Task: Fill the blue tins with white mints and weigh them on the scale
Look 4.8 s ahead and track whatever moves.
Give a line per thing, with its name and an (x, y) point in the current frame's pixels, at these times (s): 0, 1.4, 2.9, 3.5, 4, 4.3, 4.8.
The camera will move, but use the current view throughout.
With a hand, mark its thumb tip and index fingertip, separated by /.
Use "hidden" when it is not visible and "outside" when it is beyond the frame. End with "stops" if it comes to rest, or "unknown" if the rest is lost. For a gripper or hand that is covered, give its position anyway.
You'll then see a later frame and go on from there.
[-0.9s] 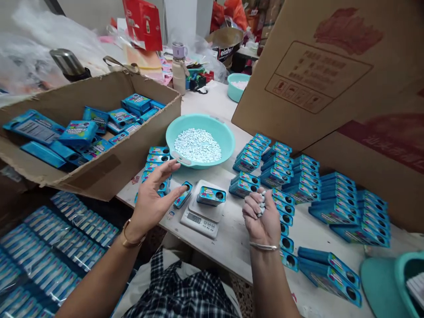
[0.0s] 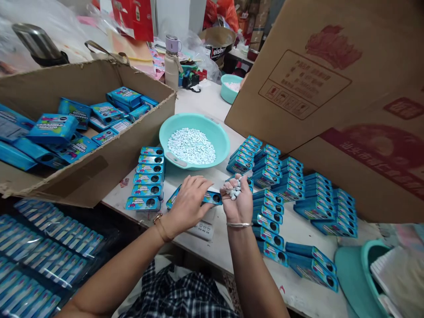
blue mint tin: (211, 198) (210, 198) (313, 284) stops
blue mint tin: (242, 191) (242, 191) (246, 198) (216, 203) (212, 200) stops
handful of white mints: (234, 188) (271, 203) outside (347, 264) (269, 204) (250, 193) (235, 187)
left hand: (212, 203)/(216, 185) (207, 201)/(212, 181) (240, 204)/(250, 195) (216, 209)/(220, 190) unknown
right hand: (246, 174)/(239, 177) (284, 190)/(281, 194) outside (364, 247)/(364, 255) (280, 193)/(277, 196) (259, 179)/(253, 183) (244, 173)/(236, 178)

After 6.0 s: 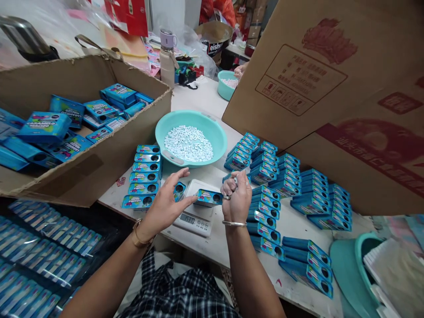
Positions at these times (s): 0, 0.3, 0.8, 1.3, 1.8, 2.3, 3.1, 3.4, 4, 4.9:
blue mint tin: (209, 197) (209, 197) (209, 197) (209, 197) (229, 211) (329, 306) (312, 287) stops
blue mint tin: (237, 178) (237, 178) (237, 178) (237, 178) (237, 178) (237, 178) (242, 180) (216, 183) (205, 194) (208, 192)
handful of white mints: (233, 185) (234, 184) (243, 183) (260, 188) (355, 242) outside (407, 312) (306, 230) (244, 183) (231, 180)
left hand: (195, 195)/(189, 168) (196, 195)/(189, 170) (196, 195)/(189, 169) (196, 195)/(190, 169) (228, 214)/(238, 206) (328, 308)/(341, 309) (245, 183)/(248, 174) (220, 190)/(223, 180) (146, 184)/(113, 159) (211, 202)/(214, 179)
right hand: (247, 170)/(234, 176) (247, 169)/(234, 176) (255, 169)/(245, 177) (271, 174)/(262, 181) (374, 232)/(364, 238) outside outside/(419, 311) (315, 217)/(309, 223) (250, 169)/(246, 176) (239, 166)/(232, 172)

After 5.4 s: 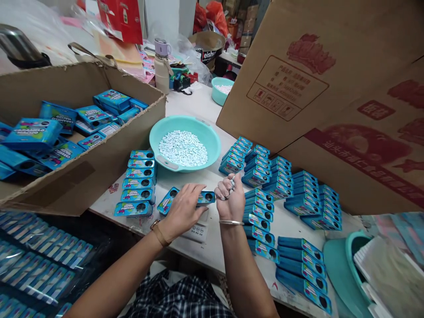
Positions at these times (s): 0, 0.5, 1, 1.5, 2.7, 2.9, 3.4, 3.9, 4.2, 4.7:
blue mint tin: (205, 198) (221, 197) (218, 195) (219, 200) (200, 203) (200, 203) (223, 202) (226, 194) (279, 215) outside
handful of white mints: (231, 185) (227, 208) (223, 206) (224, 206) (245, 205) (242, 204) (230, 213) (242, 216) (363, 284) outside
left hand: (205, 205)/(208, 189) (215, 203)/(226, 200) (218, 198)/(221, 201) (214, 201)/(222, 200) (165, 205)/(160, 177) (187, 209)/(187, 182) (216, 203)/(222, 196) (227, 200)/(225, 187) (278, 225)/(279, 208) outside
right hand: (238, 173)/(232, 178) (232, 197)/(233, 199) (231, 193)/(230, 198) (230, 196)/(231, 199) (250, 190)/(250, 196) (248, 190)/(247, 195) (235, 202)/(235, 204) (249, 204)/(250, 206) (369, 271)/(371, 279) outside

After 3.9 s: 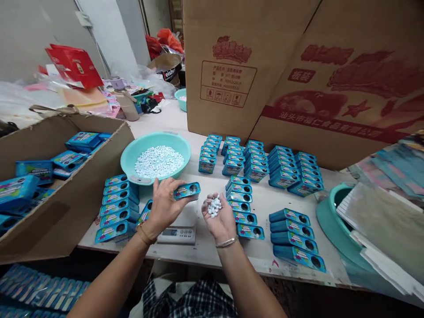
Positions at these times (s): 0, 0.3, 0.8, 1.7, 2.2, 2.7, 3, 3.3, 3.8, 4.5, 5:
blue mint tin: (187, 191) (228, 194) (324, 290) hidden hidden hidden hidden hidden hidden hidden hidden
blue mint tin: (146, 213) (146, 213) (146, 213) (146, 213) (163, 206) (175, 207) (175, 207) (175, 207) (178, 204) (165, 205) (162, 206)
handful of white mints: (214, 207) (314, 231) outside (356, 279) (249, 222) (209, 197) (199, 187) (195, 187) (185, 190) (196, 184) (199, 185)
left hand: (193, 196)/(188, 186) (233, 203)/(230, 188) (324, 302)/(328, 282) (197, 216)/(171, 196) (165, 211)/(162, 196) (110, 214)/(69, 197) (119, 230)/(104, 216) (147, 223)/(136, 204) (183, 207)/(180, 195) (164, 205)/(154, 187) (140, 206)/(136, 195)
right hand: (220, 193)/(217, 196) (317, 217)/(318, 224) outside (356, 268)/(362, 267) (248, 207)/(251, 210) (211, 180)/(211, 187) (201, 174)/(199, 180) (197, 172)/(194, 178) (190, 172)/(186, 180) (199, 171)/(193, 177) (202, 171)/(197, 178)

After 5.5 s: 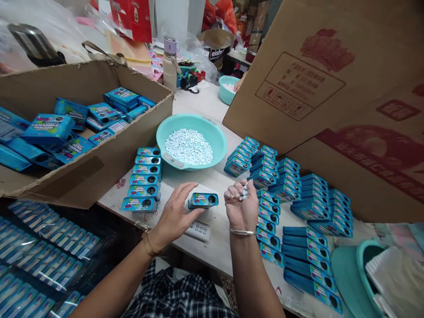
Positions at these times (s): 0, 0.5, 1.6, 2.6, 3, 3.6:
blue mint tin: (203, 201) (223, 204) (220, 206) (253, 198) (300, 207) (338, 312)
handful of white mints: (243, 192) (236, 198) (248, 206) (319, 258) outside outside
left hand: (201, 207)/(200, 185) (229, 204)/(229, 204) (222, 198)/(220, 199) (246, 200)/(253, 195) (288, 213)/(292, 202) outside/(354, 316)
right hand: (250, 177)/(245, 185) (246, 183)/(242, 189) (255, 195)/(258, 199) (326, 242)/(329, 250) outside outside

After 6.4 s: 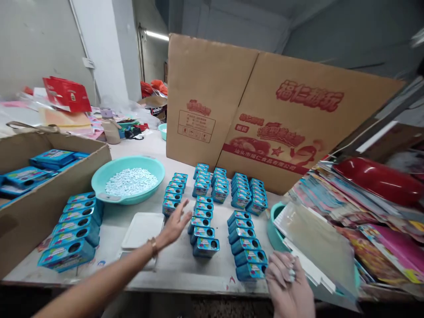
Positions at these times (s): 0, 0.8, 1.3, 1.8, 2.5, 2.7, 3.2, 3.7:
handful of white mints: (291, 274) (295, 266) (277, 252) (259, 242) (233, 224) (229, 224) (191, 214) (172, 203)
blue mint tin: (171, 208) (171, 208) (171, 208) (172, 208) (141, 225) (138, 245) (178, 240) (158, 237)
blue mint tin: (172, 199) (172, 199) (173, 199) (173, 199) (146, 214) (143, 216) stops
long row of blue tins: (203, 226) (216, 230) stops
left hand: (191, 207)/(189, 195) (206, 204)/(215, 203) (188, 211)/(182, 192) (174, 210)/(180, 201) (138, 231)/(147, 219) (134, 251)/(150, 236) (181, 252)/(179, 226) (119, 215)/(107, 199)
right hand: (288, 257)/(296, 265) (288, 252)/(299, 257) (272, 242)/(283, 246) (257, 230)/(263, 236) (232, 214)/(236, 218) (227, 213)/(231, 216) (192, 199)/(194, 204) (175, 191)/(173, 194)

